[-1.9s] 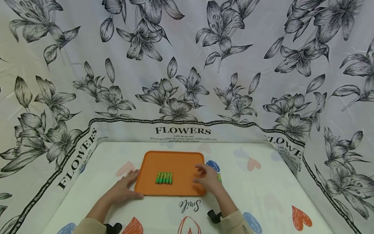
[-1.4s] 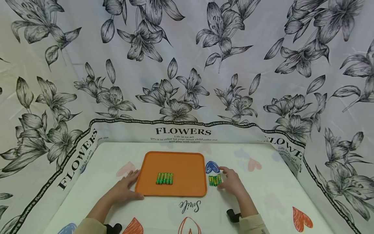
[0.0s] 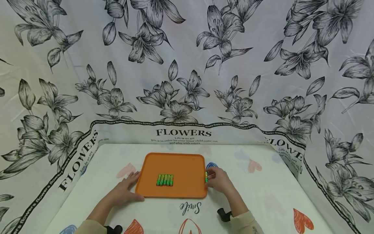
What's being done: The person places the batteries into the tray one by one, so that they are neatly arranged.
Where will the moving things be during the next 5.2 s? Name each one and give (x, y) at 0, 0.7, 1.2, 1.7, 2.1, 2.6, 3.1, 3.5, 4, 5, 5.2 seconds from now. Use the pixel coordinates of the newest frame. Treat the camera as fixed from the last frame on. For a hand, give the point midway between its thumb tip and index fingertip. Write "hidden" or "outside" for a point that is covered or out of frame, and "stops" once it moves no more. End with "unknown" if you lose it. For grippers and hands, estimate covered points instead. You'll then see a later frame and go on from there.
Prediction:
green and yellow battery: (206, 177) (186, 177) (177, 178) (174, 180) stops
green and yellow battery: (218, 182) (218, 182) (218, 182) (218, 182) (218, 182) (218, 182) (218, 182) (218, 182) (218, 182) (206, 176) (197, 176)
right hand: (201, 179) (180, 179) (171, 181) (168, 182) (170, 181) (183, 178) (198, 178) (208, 179) (213, 183) (201, 180) (192, 179)

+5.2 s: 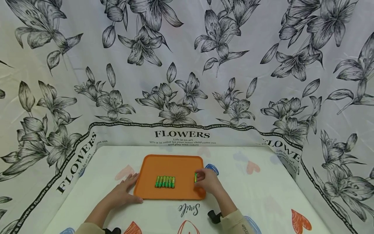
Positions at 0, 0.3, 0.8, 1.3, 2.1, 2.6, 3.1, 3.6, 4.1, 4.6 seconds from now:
green and yellow battery: (196, 177) (184, 179) (178, 181) stops
green and yellow battery: (214, 183) (214, 183) (214, 183) (214, 183) (214, 183) (214, 183) (214, 184) (210, 179) (193, 176) (181, 181)
right hand: (190, 180) (179, 181) (171, 184) (174, 183) (197, 182) (207, 185) (210, 187) (205, 180) (187, 179) (174, 183)

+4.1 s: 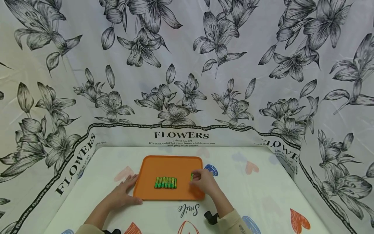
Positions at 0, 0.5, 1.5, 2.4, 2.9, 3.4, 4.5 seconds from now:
green and yellow battery: (193, 177) (180, 181) (178, 183) stops
green and yellow battery: (211, 184) (211, 184) (211, 184) (211, 184) (213, 180) (199, 178) (180, 184)
right hand: (186, 180) (174, 184) (191, 182) (207, 186) (208, 183) (194, 180) (178, 183)

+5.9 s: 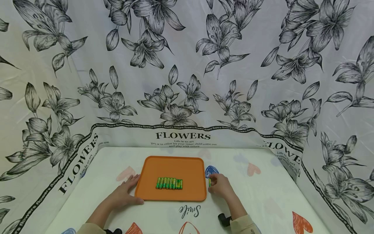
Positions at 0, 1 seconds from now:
green and yellow battery: (210, 183) (187, 182)
right hand: (204, 185) (181, 185)

